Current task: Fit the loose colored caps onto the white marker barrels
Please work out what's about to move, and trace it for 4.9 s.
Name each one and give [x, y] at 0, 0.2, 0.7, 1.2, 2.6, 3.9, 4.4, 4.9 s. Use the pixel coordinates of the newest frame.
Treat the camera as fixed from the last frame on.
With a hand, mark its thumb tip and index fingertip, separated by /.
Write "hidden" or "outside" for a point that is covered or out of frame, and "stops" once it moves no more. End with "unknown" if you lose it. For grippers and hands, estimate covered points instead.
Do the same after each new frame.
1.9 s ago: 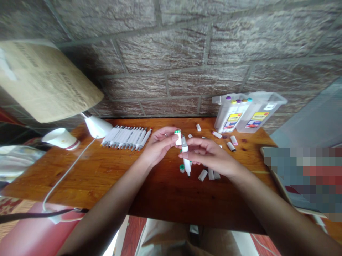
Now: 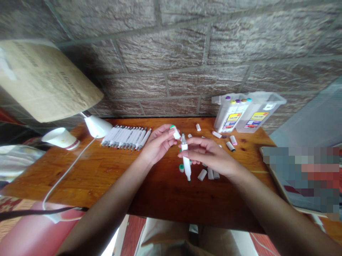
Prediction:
white marker barrel: [186, 159] [187, 159] [201, 139] [208, 131] [209, 124] [210, 124] [214, 122] [211, 124]
white cap with green end: [175, 132] [175, 131] [178, 136] [181, 137] [182, 135] stops
left hand: [176, 130]/[174, 128] [176, 130]/[174, 128] [178, 135]/[175, 131] [182, 141]/[178, 133] [186, 143]/[181, 132] stops
right hand: [182, 156]/[179, 150] [183, 155]/[181, 150] [198, 128]/[198, 128] [210, 119]/[209, 121] [217, 114]/[216, 119] [216, 117]/[219, 120] [220, 115]/[224, 120] [215, 118]/[220, 123]

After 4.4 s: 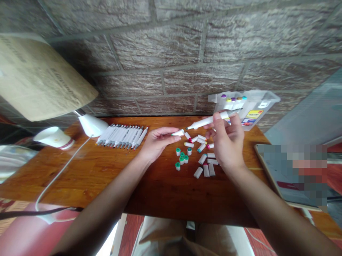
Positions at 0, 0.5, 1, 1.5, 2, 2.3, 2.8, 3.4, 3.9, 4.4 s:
white marker barrel: [209, 120] [206, 122] [219, 114] [208, 120] [201, 123] [199, 127] [199, 127] [201, 124] [202, 126] [203, 126]
right hand: [215, 113]/[219, 118] [209, 116]/[215, 122] [218, 112]/[228, 120] [216, 111]/[219, 119] [205, 116]/[208, 123] [200, 118]/[203, 125] [202, 117]/[203, 126] [207, 116]/[204, 114] [209, 119]/[207, 113] [211, 123]/[211, 114]

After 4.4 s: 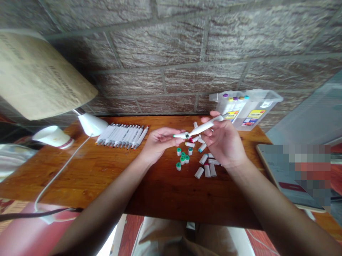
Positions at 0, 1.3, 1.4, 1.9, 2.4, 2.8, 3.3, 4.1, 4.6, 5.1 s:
white marker barrel: [205, 127] [201, 127] [200, 127] [203, 127] [206, 131] [208, 128] [202, 120] [196, 125] [199, 127] [202, 131]
white cap with green end: [181, 136] [180, 134] [179, 133] [182, 133] [184, 138] [188, 139] [200, 144] hidden hidden hidden
left hand: [183, 142]/[179, 133] [183, 140]/[180, 132] [183, 139]/[179, 131] [184, 140]/[182, 133] [186, 142]/[186, 135] [188, 145]/[188, 140] [186, 141]/[182, 148] stops
right hand: [212, 123]/[213, 114] [205, 120]/[204, 119] [203, 120]/[200, 120] [198, 122]/[192, 126] [189, 129]/[186, 136] [187, 131]/[190, 145] [194, 126]/[196, 145] [197, 124]/[190, 123] [201, 121]/[190, 125] [206, 118]/[193, 136]

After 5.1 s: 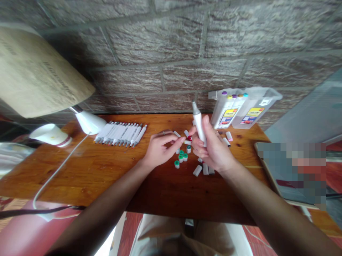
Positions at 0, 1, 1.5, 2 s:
white marker barrel: [200, 128] [201, 128] [201, 127] [185, 135]
left hand: [184, 140]/[180, 147] [185, 140]/[180, 148] [183, 138]/[179, 145] [183, 137]/[185, 134]
right hand: [204, 115]/[191, 133] [202, 116]/[196, 135] [202, 117]/[196, 137] [189, 125]/[179, 143]

